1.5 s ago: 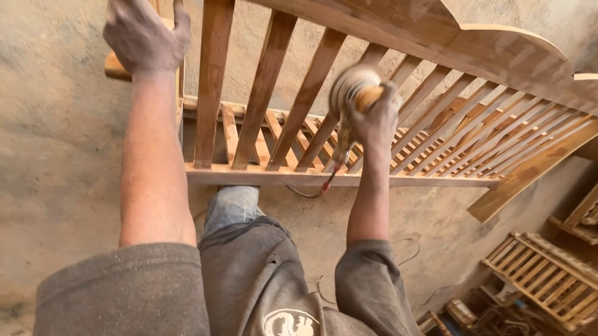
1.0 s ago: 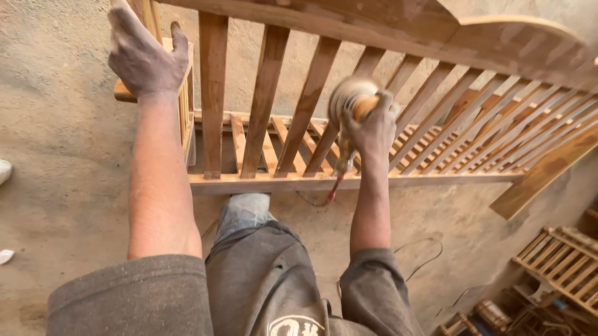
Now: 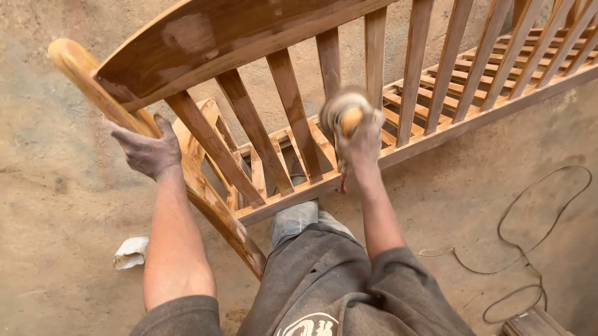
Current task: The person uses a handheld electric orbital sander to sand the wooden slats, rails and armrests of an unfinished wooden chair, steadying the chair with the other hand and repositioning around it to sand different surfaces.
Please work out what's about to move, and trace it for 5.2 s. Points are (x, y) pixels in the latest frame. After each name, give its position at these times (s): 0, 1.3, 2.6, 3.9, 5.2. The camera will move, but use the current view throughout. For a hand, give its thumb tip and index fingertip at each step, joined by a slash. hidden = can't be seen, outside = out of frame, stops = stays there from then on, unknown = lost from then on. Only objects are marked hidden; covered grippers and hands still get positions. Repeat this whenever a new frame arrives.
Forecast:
orbital sander with orange top: (348, 116) (326, 83) (339, 108) (320, 96) (330, 167)
power cord with red tape: (343, 189) (337, 182) (332, 194) (310, 185) (306, 217)
left hand: (157, 118)/(100, 122) (153, 123)/(97, 133) (165, 122)/(112, 128) (141, 114)/(84, 120) (134, 109)/(72, 115)
right hand: (336, 126)/(363, 104) (318, 92)/(344, 68) (327, 120)/(356, 100) (311, 110)/(343, 93) (319, 171)/(346, 166)

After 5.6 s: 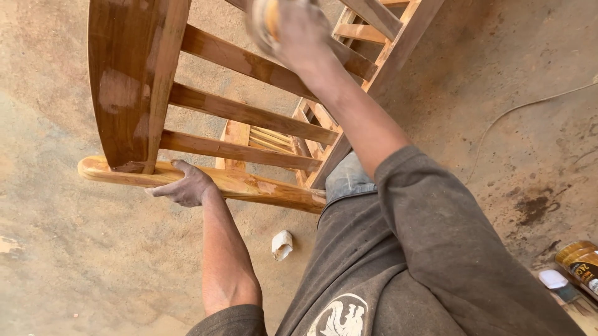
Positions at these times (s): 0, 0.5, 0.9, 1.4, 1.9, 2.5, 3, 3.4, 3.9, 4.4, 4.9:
orbital sander with orange top: (271, 19) (332, 61) (281, 3) (249, 1) (262, 10) (335, 58) (343, 65) (349, 69) (238, 9) (312, 58) (301, 44)
power cord with red tape: (372, 143) (372, 142) (363, 107) (344, 100) (344, 109) (374, 138) (359, 140) (348, 142) (345, 139) (321, 155) (310, 139)
left hand: (173, 161)/(147, 191) (177, 161)/(150, 191) (184, 157)/(161, 189) (185, 155)/(160, 186) (180, 151)/(154, 184) (179, 153)/(155, 188) (169, 154)/(144, 191) (169, 158)/(140, 190) (162, 159)/(131, 190) (159, 162)/(128, 192) (157, 162)/(124, 192)
right hand: (280, 33)/outside (329, 78)/(346, 37) (283, 18)/outside (253, 15)/outside (270, 23)/outside (331, 71)/(350, 30) unknown

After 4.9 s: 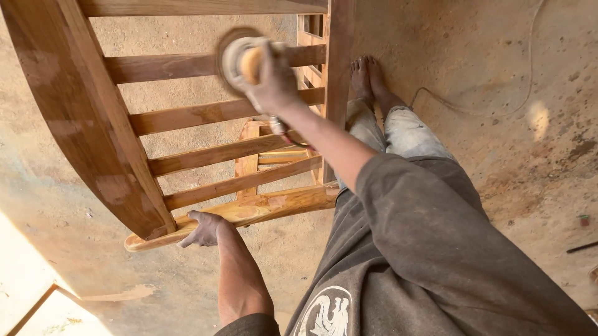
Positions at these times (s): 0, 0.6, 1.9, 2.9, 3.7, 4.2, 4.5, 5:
orbital sander with orange top: (247, 63) (202, 67) (279, 71) (281, 76) (232, 56) (250, 56) (248, 61) (257, 68)
power cord with red tape: (299, 144) (340, 135) (310, 145) hidden (345, 106) (346, 111) (346, 116) (339, 127)
left hand: (190, 214)/(178, 247) (186, 217)/(178, 249) (185, 216)/(177, 248) (186, 222)/(183, 261) (274, 92)/(234, 56) (285, 94)/(250, 56) (286, 96)/(251, 60) (296, 99)/(264, 62)
right hand: (238, 81)/(256, 46) (200, 87)/(210, 48) (268, 86)/(290, 55) (273, 94)/(290, 67) (227, 77)/(234, 52) (244, 71)/(250, 48) (249, 78)/(252, 56) (262, 92)/(262, 74)

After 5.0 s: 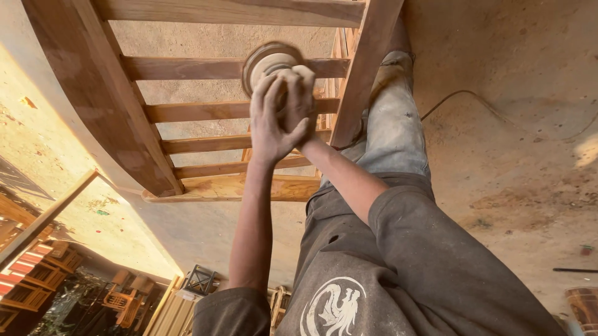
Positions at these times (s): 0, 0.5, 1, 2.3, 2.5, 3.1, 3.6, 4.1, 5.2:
orbital sander with orange top: (275, 73) (304, 66) (319, 73) (320, 65) (319, 73) (311, 88) (314, 65) (258, 71) (256, 69)
power cord with red tape: (344, 147) (463, 82) (463, 82) (463, 82) (463, 82) (463, 82) (330, 142) (340, 139) (334, 132)
left hand: (306, 117)/(279, 76) (333, 107)/(323, 68) (347, 108)/(340, 72) (353, 93)/(348, 59) (350, 100)/(345, 68) (337, 115)/(332, 85) (352, 91)/(348, 57) (282, 92)/(267, 68) (271, 87)/(264, 80)
right hand: (278, 93)/(281, 75) (302, 85)/(317, 71) (319, 97)/(320, 89) (326, 77)/(340, 59) (323, 85)/(336, 67) (308, 98)/(322, 80) (314, 96)/(328, 77) (254, 91)/(264, 69) (248, 90)/(255, 74)

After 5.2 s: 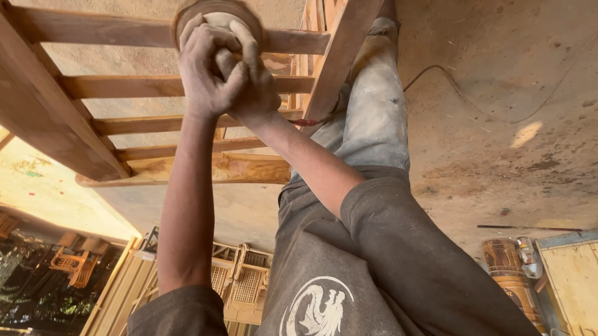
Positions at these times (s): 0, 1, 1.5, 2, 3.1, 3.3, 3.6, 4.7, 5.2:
orbital sander with orange top: (221, 32) (235, 28) (149, 58) (251, 5) outside outside outside outside outside
power cord with red tape: (316, 122) (289, 118) (275, 116) hidden (384, 80) (416, 78) (387, 92) outside outside
left hand: (241, 59)/(231, 49) (267, 55)/(257, 46) unknown
right hand: (209, 57)/(218, 38) (245, 55)/(258, 32) (117, 61)/(113, 31) (240, 40)/(244, 4) outside outside outside outside outside

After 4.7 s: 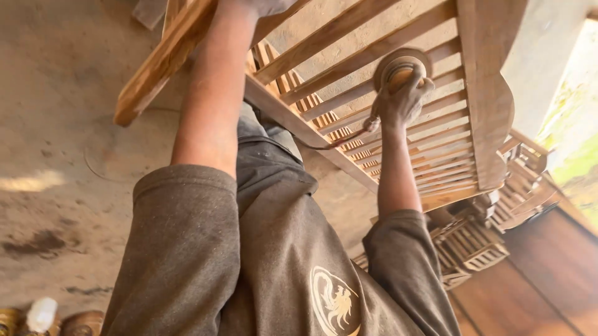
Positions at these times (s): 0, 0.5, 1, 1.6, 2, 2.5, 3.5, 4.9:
orbital sander with orange top: (403, 75) (418, 59) (322, 101) (368, 98) (460, 105) (414, 105) (366, 38) (410, 6)
power cord with red tape: (325, 147) (322, 148) (269, 122) (265, 126) (315, 129) (210, 108) (230, 112) (256, 118)
right hand: (390, 85)/(424, 62) (400, 67)/(438, 43) (305, 96)/(307, 84) (356, 109)/(395, 89) (469, 117)/(470, 100) (416, 101)/(435, 112) (348, 42)/(382, 27) (388, 20)/outside

